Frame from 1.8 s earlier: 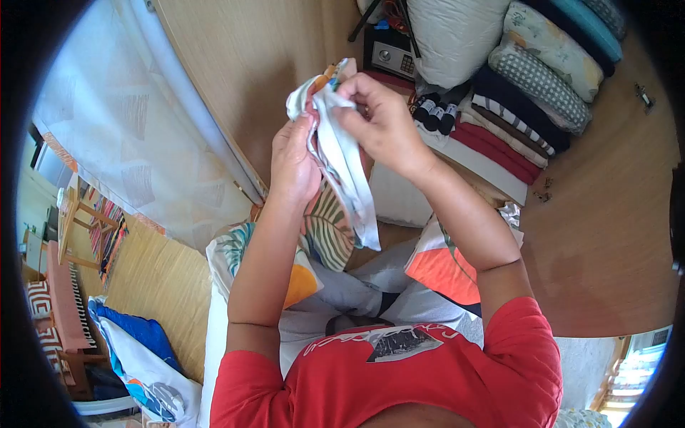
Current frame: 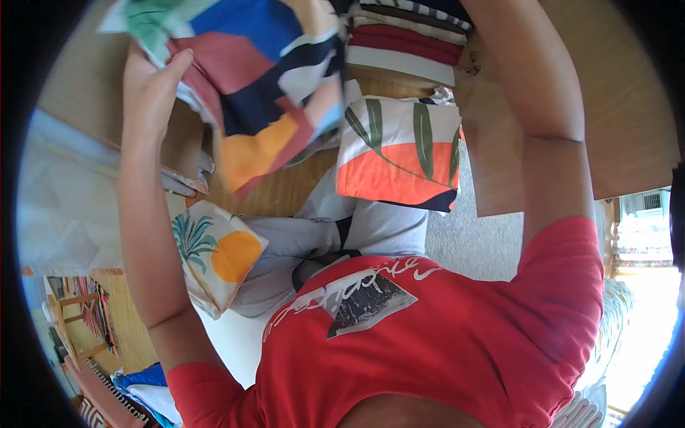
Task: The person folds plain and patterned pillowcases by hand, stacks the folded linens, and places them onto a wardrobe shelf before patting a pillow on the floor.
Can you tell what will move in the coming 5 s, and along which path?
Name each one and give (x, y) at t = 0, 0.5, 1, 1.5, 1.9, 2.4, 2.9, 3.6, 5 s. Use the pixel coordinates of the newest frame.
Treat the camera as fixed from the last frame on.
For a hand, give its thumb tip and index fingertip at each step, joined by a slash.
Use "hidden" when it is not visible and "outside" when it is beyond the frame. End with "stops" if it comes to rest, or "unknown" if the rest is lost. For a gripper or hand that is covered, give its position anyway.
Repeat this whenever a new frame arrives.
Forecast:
abstract multicolor pillowcase: hidden (207, 51) (186, 58) (197, 132) (219, 143) (199, 117) (197, 74) (241, 127) (405, 147)

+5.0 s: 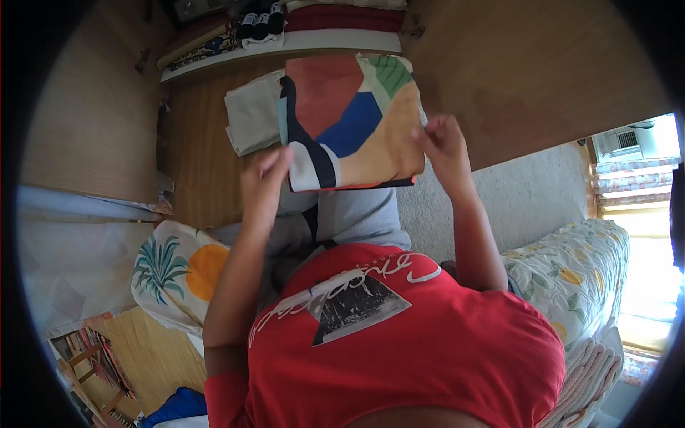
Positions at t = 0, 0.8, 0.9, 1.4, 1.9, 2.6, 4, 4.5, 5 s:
abstract multicolor pillowcase: (353, 121) (371, 112) (368, 106) (345, 86) (345, 86) (345, 86) (345, 86) (345, 86) (346, 74)
palm and sun print pillowcase: (182, 273) (182, 273) (182, 273) (184, 279) (229, 82) (362, 159) (362, 159) (355, 153) (356, 138)
left hand: (295, 153)/(292, 146) (305, 124)/(270, 113) (299, 113)/(273, 106) (177, 306)/(158, 319) (127, 155)/(122, 133) (220, 78)/(232, 86) (169, 52)/(165, 60) (282, 139)/(272, 119) (290, 119)/(313, 127)
right hand: (409, 142)/(417, 127) (393, 124)/(400, 113) (386, 115)/(397, 106) (192, 251)/(198, 248) (280, 37)/(275, 27) (263, 8)/outside (221, 41)/(212, 28) (302, 24)/outside (388, 98)/(377, 114)

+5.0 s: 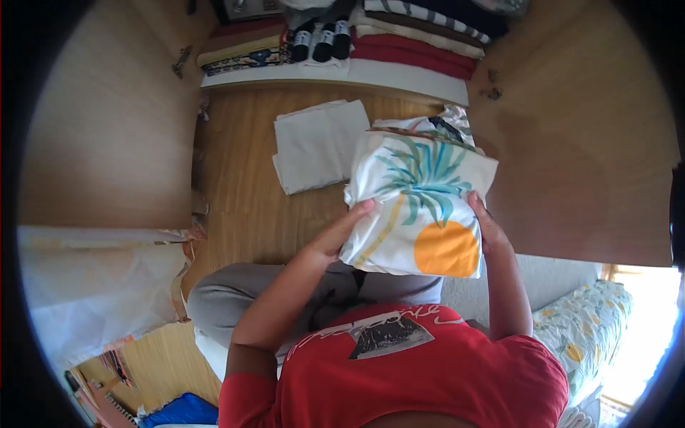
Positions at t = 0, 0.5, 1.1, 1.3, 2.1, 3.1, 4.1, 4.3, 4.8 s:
abstract multicolor pillowcase: (423, 136) (322, 73) (242, 41) (250, 48) (235, 41) stops
palm and sun print pillowcase: (417, 203) (314, 109) (238, 14) (239, 19) (228, 36) stops
folded white pillowcases: (319, 144) (319, 144) (319, 144) (319, 144) (323, 143) (231, 2) outside (224, 6) (234, 26)
left hand: (371, 198)/(387, 201) (248, 114)/(259, 113) (211, 10)/(204, 12) (240, 6)/outside (292, 148)/(281, 154) (176, 29)/(167, 16) (224, 7)/outside (230, 6)/outside (228, 9)/(225, 0)
right hand: (472, 191)/(450, 193) (357, 66)/(343, 80) (260, 6)/(260, 16) (263, 7)/(262, 19) (360, 119)/(377, 114) (292, 19)/(292, 11) outside (218, 1)/outside (234, 0)/outside

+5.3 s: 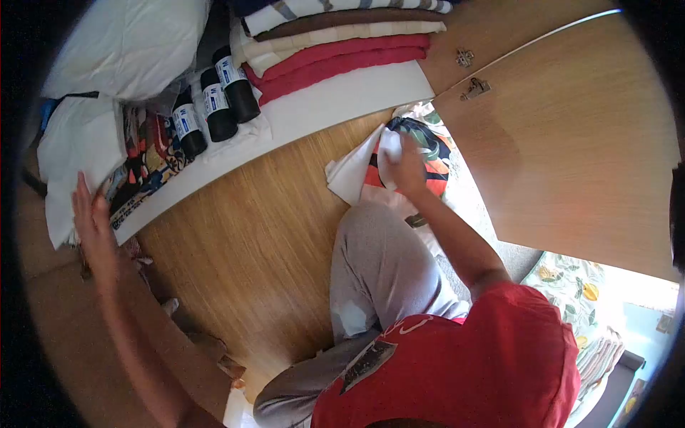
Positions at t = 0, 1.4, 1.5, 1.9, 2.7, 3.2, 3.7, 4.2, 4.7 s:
crumpled leaf-print and white linens: (407, 163) outside outside stops
left hand: (103, 198)/(85, 174) outside outside outside outside unknown
right hand: (378, 155)/(392, 138) outside outside outside unknown

